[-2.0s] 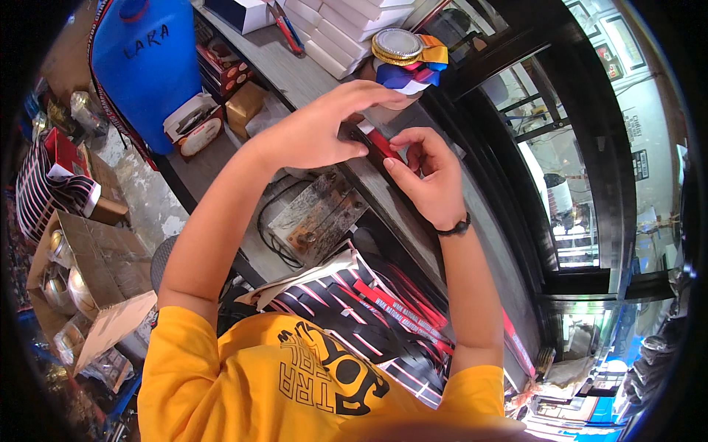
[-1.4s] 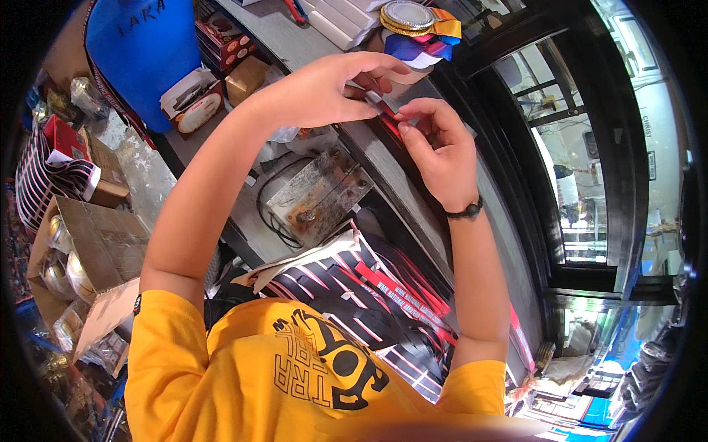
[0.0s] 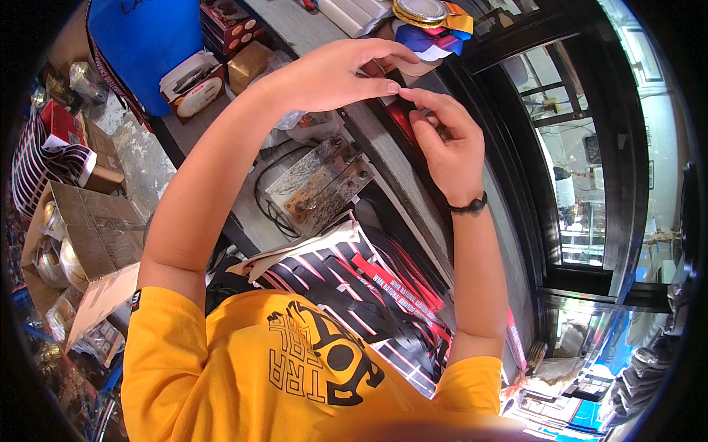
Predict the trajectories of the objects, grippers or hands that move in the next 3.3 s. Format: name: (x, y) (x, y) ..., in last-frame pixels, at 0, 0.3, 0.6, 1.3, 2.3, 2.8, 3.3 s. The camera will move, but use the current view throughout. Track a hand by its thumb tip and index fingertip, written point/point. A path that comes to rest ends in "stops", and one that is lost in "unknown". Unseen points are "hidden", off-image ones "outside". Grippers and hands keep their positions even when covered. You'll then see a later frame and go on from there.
left hand: (391, 92)/(416, 62) (386, 98)/(418, 61) (385, 93)/(416, 59) (390, 90)/(417, 59) (371, 98)/(416, 60) (369, 102)/(421, 62) (368, 104)/(418, 62)
right hand: (414, 118)/(403, 102) (412, 119)/(403, 102) (405, 123)/(402, 104) (417, 122)/(403, 104) (402, 125)/(403, 102) stops

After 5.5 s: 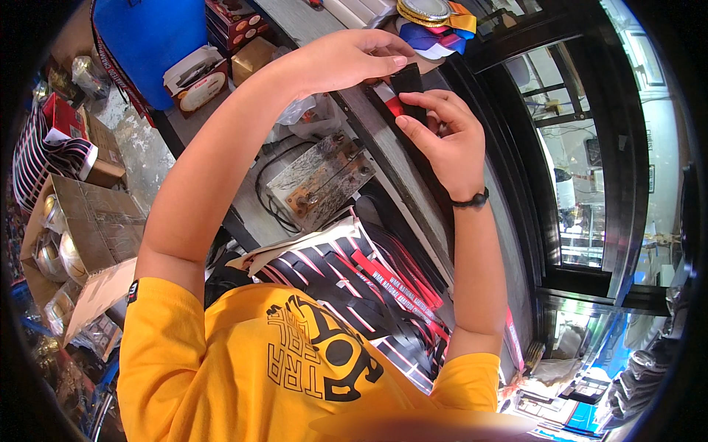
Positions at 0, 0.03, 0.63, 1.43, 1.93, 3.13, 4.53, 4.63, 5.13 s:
left hand: (407, 63)/(414, 56) (407, 62)/(414, 55) (407, 61)/(413, 53) (407, 61)/(413, 53) (407, 73)/(414, 51) (387, 106)/(421, 58) (386, 100)/(419, 56) (386, 99)/(419, 56) (391, 95)/(419, 57)
right hand: (400, 122)/(403, 97) (400, 121)/(403, 96) (414, 114)/(402, 93) (403, 119)/(402, 96) (409, 115)/(404, 94) (416, 113)/(405, 91) (414, 110)/(406, 84) (414, 111)/(406, 85) (403, 116)/(405, 85)

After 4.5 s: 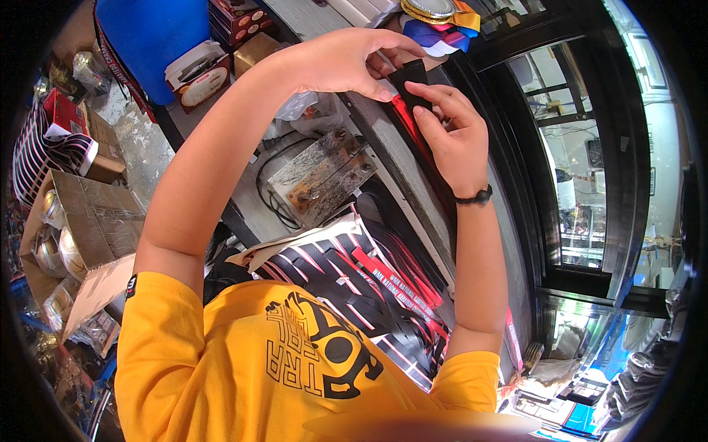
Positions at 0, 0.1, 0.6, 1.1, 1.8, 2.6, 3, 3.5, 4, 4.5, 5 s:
right hand: (417, 111)/(409, 85) (417, 112)/(409, 85) (406, 116)/(408, 86) (416, 113)/(408, 85) (411, 115)/(407, 89) (405, 121)/(406, 91) (405, 115)/(406, 89) (408, 115)/(406, 89) (412, 116)/(406, 89) stops

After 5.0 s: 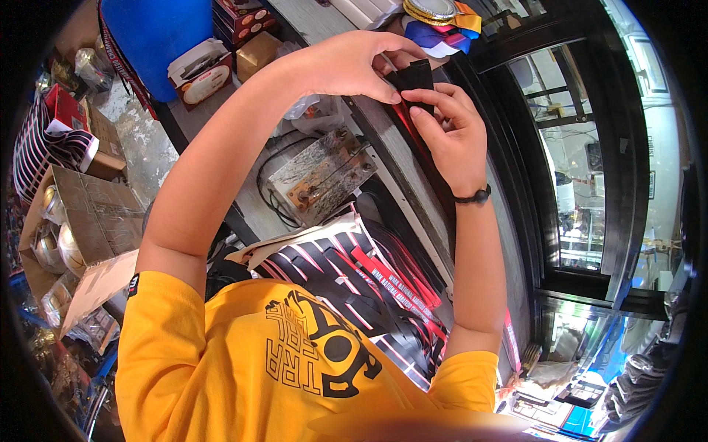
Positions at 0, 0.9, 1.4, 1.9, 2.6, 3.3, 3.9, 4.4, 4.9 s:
left hand: (393, 100)/(424, 59) (389, 101)/(423, 58) (388, 99)/(424, 60) (391, 95)/(425, 57) (373, 97)/(426, 58) (376, 91)/(424, 57) (371, 90)/(380, 73) (376, 95)/(395, 79) (380, 86)/(406, 63)
right hand: (416, 114)/(409, 93) (402, 121)/(406, 92) (412, 116)/(406, 93) (413, 117)/(407, 90) (417, 114)/(405, 93) (403, 122)/(403, 93) (410, 117)/(404, 94) stops

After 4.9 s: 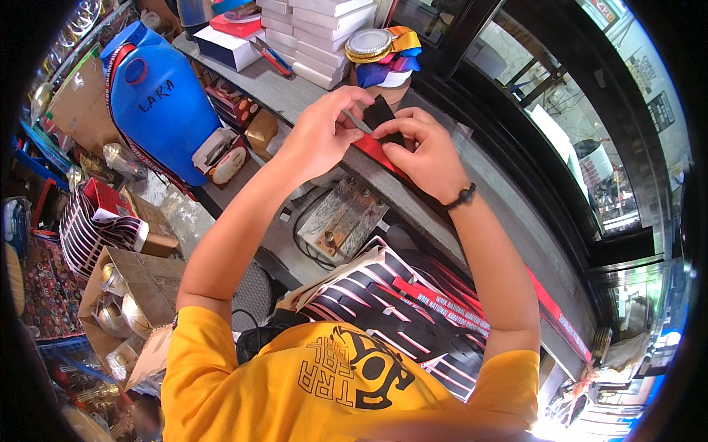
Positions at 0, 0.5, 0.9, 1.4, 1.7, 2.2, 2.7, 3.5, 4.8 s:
left hand: (357, 131)/(369, 104) (354, 132)/(372, 111) (357, 133)/(379, 109) (362, 128)/(397, 102) (356, 121)/(374, 89) (352, 134)/(366, 104) (360, 134)/(373, 104) (369, 120)/(360, 102) (355, 136)/(344, 119)
right hand: (391, 149)/(379, 136) (391, 150)/(379, 135) (387, 150)/(377, 134) (378, 157)/(377, 134) (379, 158)/(376, 137) (380, 156)/(376, 135) stops

